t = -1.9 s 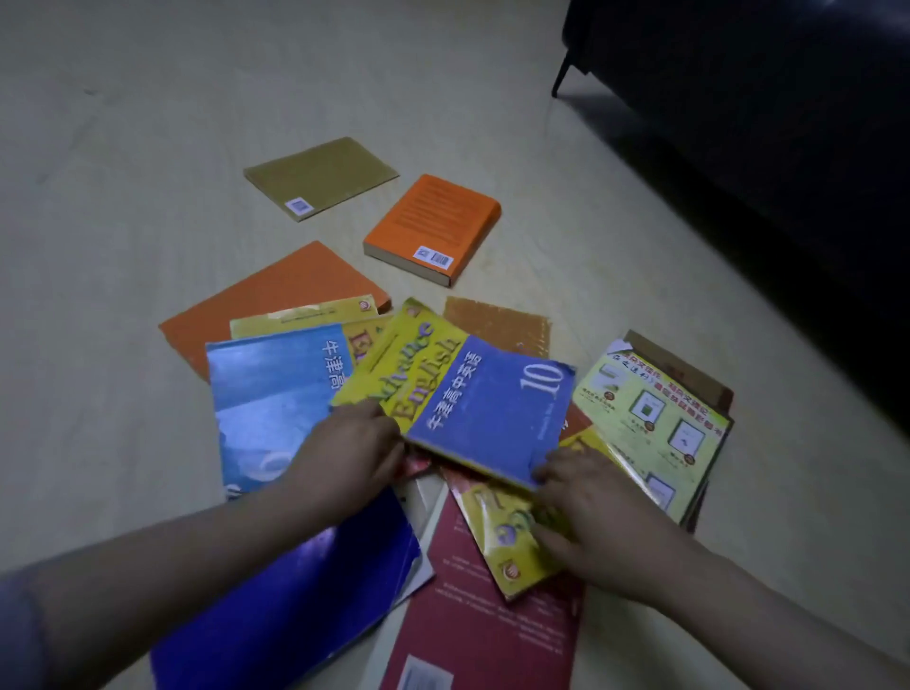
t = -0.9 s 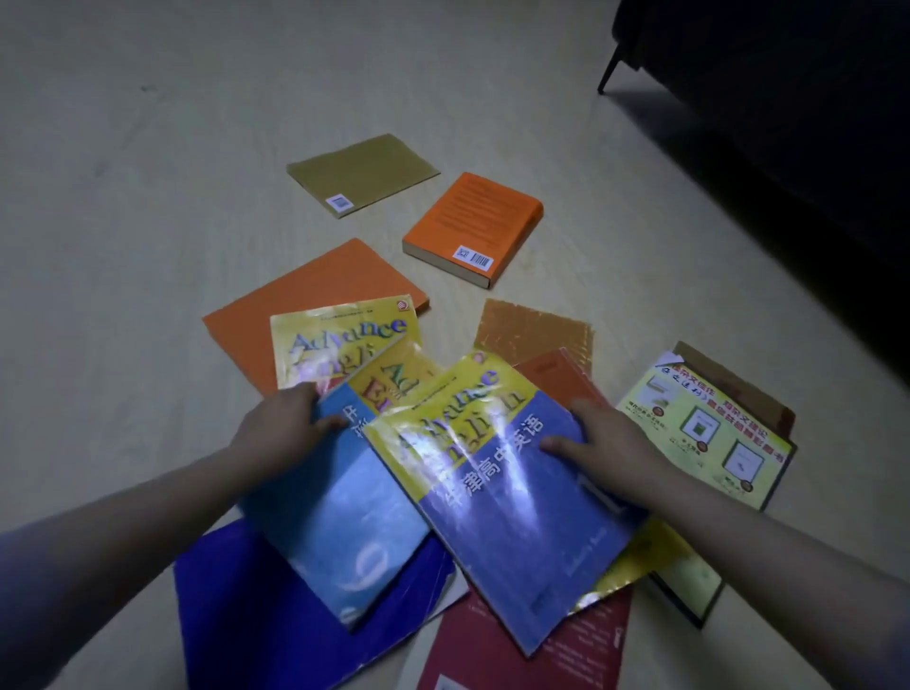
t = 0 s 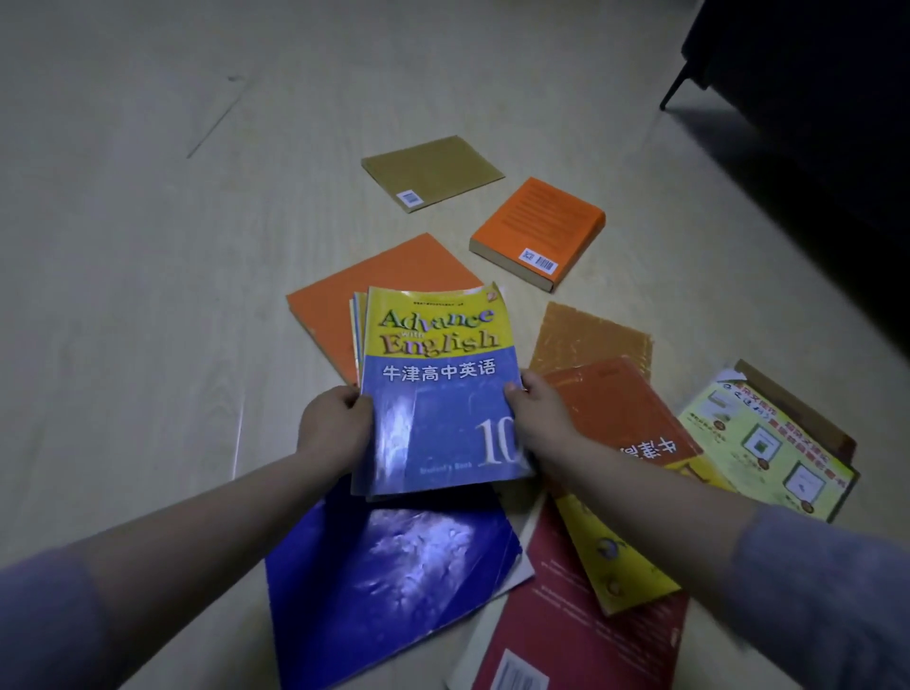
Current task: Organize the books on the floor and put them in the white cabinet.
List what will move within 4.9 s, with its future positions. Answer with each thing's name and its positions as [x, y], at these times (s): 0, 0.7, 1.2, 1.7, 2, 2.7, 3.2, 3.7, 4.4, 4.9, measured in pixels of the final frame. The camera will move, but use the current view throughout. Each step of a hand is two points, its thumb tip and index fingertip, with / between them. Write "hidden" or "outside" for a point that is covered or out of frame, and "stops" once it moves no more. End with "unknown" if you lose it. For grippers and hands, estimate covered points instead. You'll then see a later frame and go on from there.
blue and yellow English textbook 10: [441, 387] [448, 395] [465, 393] [465, 393] [465, 393] hidden hidden hidden hidden hidden
rust red and yellow English textbook 6: [640, 452] [621, 480] [652, 444] [664, 488] [692, 403] [463, 393] [435, 395] [441, 392] [437, 399] [454, 397]
left hand: [361, 397]/[369, 413] [493, 459]/[485, 415] [568, 449]/[563, 366] [607, 385]/[609, 384] [616, 344]/[607, 351] [395, 386]/[404, 391] [372, 401]/[381, 397] [368, 394]/[378, 392] [373, 392]/[358, 397] [409, 381]/[395, 391]
right hand: [508, 384]/[493, 378] [645, 472]/[709, 466] [703, 412]/[708, 396] [689, 443]/[676, 438] [748, 367]/[783, 287] [539, 407]/[529, 390] [503, 384]/[493, 388] [497, 399]/[488, 415] [495, 407]/[515, 407] [486, 394]/[493, 407]

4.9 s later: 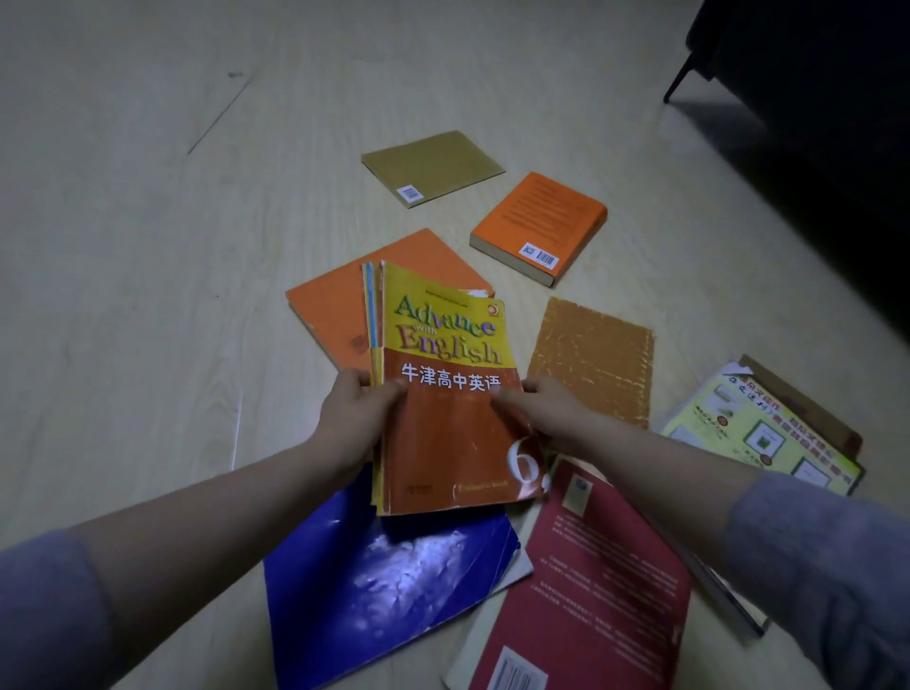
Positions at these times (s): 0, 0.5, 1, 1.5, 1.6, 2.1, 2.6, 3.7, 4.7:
rust red and yellow English textbook 6: [452, 391] [531, 395] [877, 630] outside outside outside outside outside hidden
left hand: [406, 375]/[394, 386] [505, 375]/[499, 375] outside/[874, 605] outside outside outside outside outside unknown
right hand: [485, 388]/[492, 402] [590, 375]/[543, 407] outside outside outside outside outside outside unknown

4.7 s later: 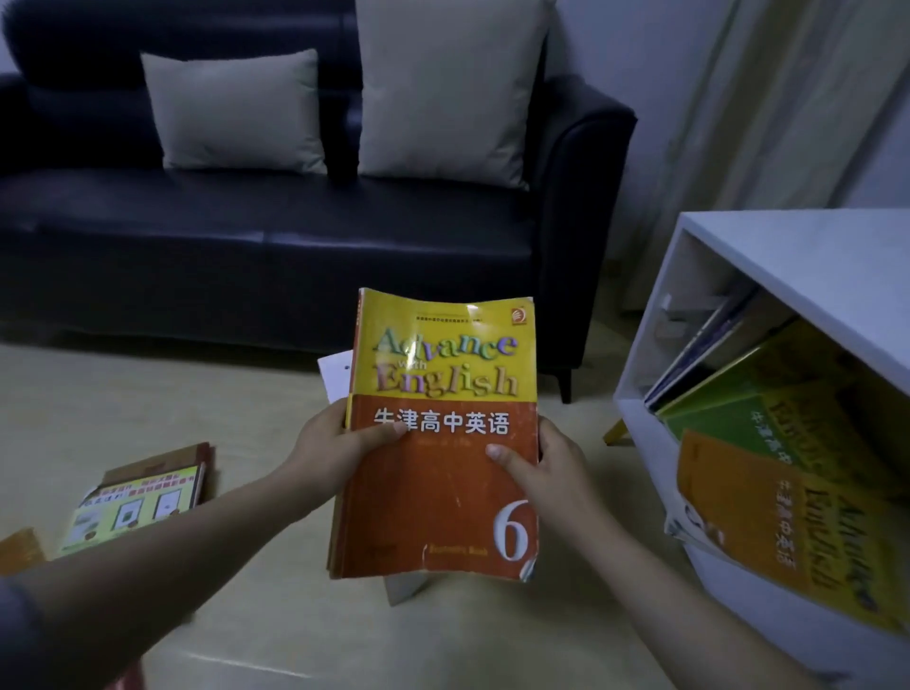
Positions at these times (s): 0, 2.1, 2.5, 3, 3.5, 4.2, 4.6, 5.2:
rust red and yellow English textbook 6: [441, 434] [525, 358] stops
bunch of books with orange English textbook 5 in front: [782, 477] [768, 471] [749, 452] [751, 443] [751, 421] [746, 411] [735, 405] [711, 399]
left hand: [406, 421]/[396, 402] [715, 452]/[703, 437] [714, 454]/[703, 415] [712, 429]/[692, 419] [709, 413]/[697, 404] [704, 397]/[685, 361] [720, 385]/[703, 356] [682, 403]/[674, 374]
right hand: [487, 441]/[497, 425] [714, 481]/[753, 478] [702, 506]/[750, 491] [728, 503]/[772, 489] [737, 477]/[789, 489] [732, 459]/[782, 467] [722, 454]/[773, 456] [734, 441]/[754, 439]

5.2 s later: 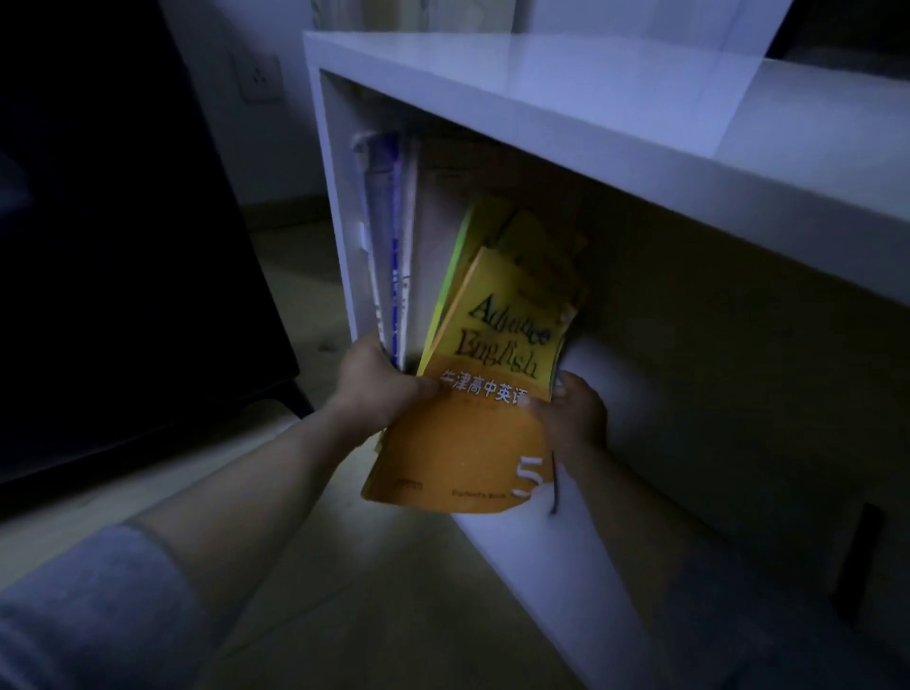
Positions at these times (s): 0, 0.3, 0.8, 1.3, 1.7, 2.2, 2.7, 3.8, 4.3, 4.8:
bunch of books with orange English textbook 5 in front: [476, 349] [460, 361] [434, 371] [391, 389] [268, 438] [251, 485] [47, 268] hidden hidden outside
left hand: [446, 391]/[422, 346] [442, 400]/[409, 346] [395, 404]/[386, 358] [327, 415]/[318, 358] [180, 487]/[159, 412] [200, 550]/[167, 514] outside unknown
right hand: [519, 401]/[536, 386] [498, 353]/[522, 349] [479, 353]/[536, 327] [447, 369]/[522, 347] [303, 389]/[449, 332] [307, 438]/[397, 334] [179, 199]/outside unknown

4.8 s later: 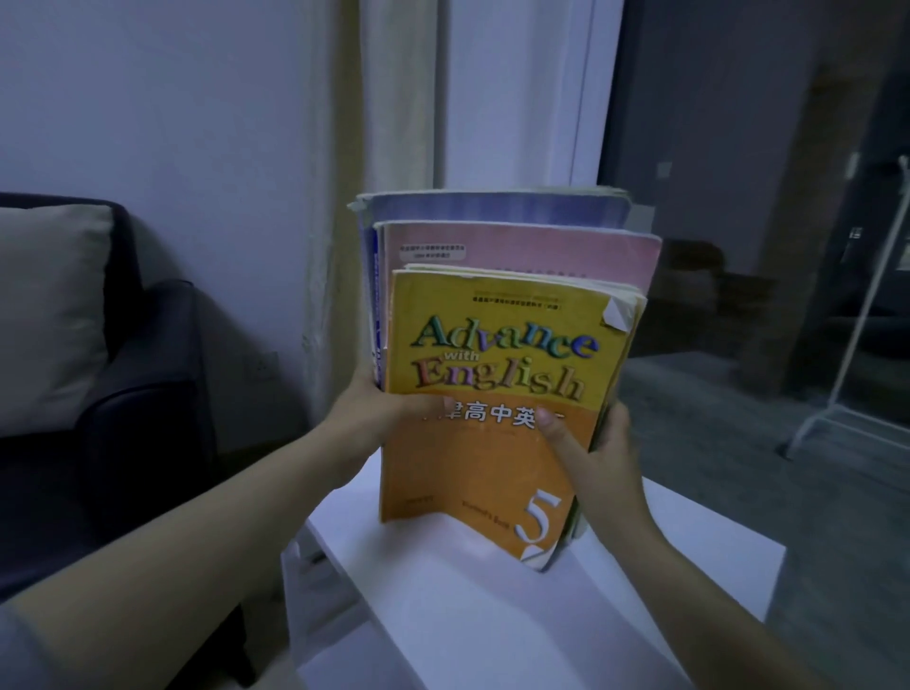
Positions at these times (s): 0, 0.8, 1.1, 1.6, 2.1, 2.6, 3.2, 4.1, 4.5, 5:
bunch of books with orange English textbook 5 in front: [495, 384] [495, 389] [482, 379] [487, 377] [487, 379] [482, 376] [160, 407] outside outside [392, 604]
left hand: [463, 406]/[436, 360] [471, 359]/[432, 335] [441, 342]/[415, 331] [446, 343]/[410, 335] [426, 340]/[408, 341] [425, 403]/[408, 386] [52, 474]/[41, 467] outside outside [358, 667]/[321, 689]
right hand: [542, 414]/[574, 390] [610, 384]/[583, 381] [579, 364]/[564, 366] [585, 374]/[555, 373] [593, 362]/[549, 364] [535, 393]/[553, 376] [251, 418]/[274, 402] outside/[309, 676] [360, 671]/[383, 648] [425, 598]/[452, 583]

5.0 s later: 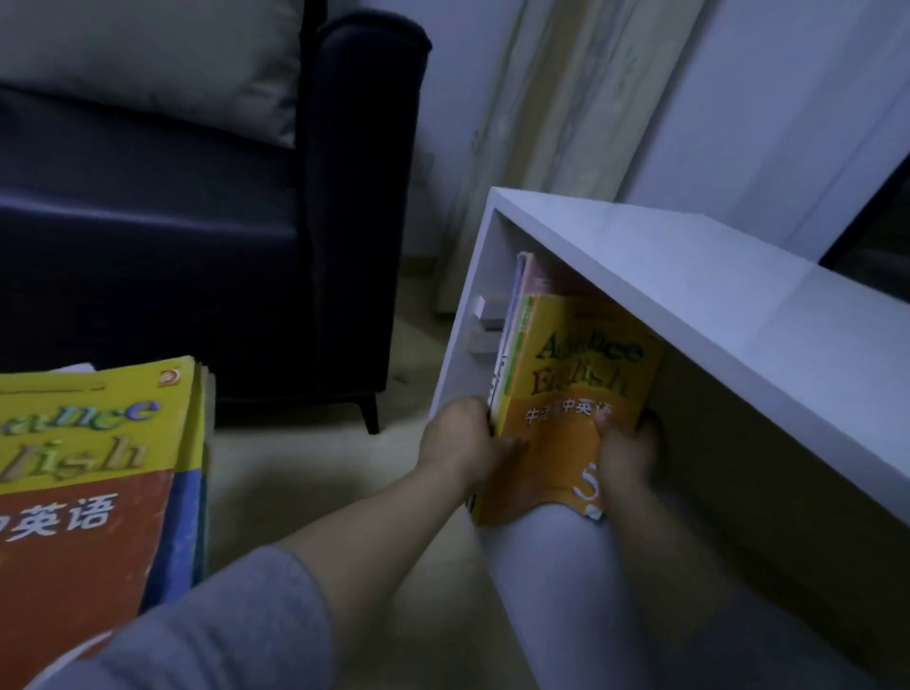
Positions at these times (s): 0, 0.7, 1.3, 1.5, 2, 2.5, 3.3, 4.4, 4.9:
blue and yellow English textbook 10: [178, 526] [178, 526] [178, 526] [178, 526] [178, 526] [202, 619] hidden hidden hidden
rust red and yellow English textbook 6: [78, 505] [78, 505] [78, 505] [78, 505] [78, 505] [125, 553] [283, 512] [591, 432] [582, 405]
bunch of books with orange English textbook 5 in front: [562, 398] [552, 365] [554, 366] [539, 372] stops
left hand: [528, 434]/[490, 437] [513, 410]/[482, 404] [498, 419]/[467, 395] [475, 430]/[448, 402] [269, 447]/[255, 407] outside [21, 504]/[21, 512] [559, 411]/[545, 391] [535, 396]/[523, 377]
right hand: [592, 410]/[617, 410] [577, 369]/[585, 392] [570, 400]/[572, 406] [542, 441]/[538, 442] [345, 445]/[337, 454] [71, 489]/[78, 521] [235, 471]/[247, 455] [636, 431]/[669, 436] [613, 402]/[648, 407]

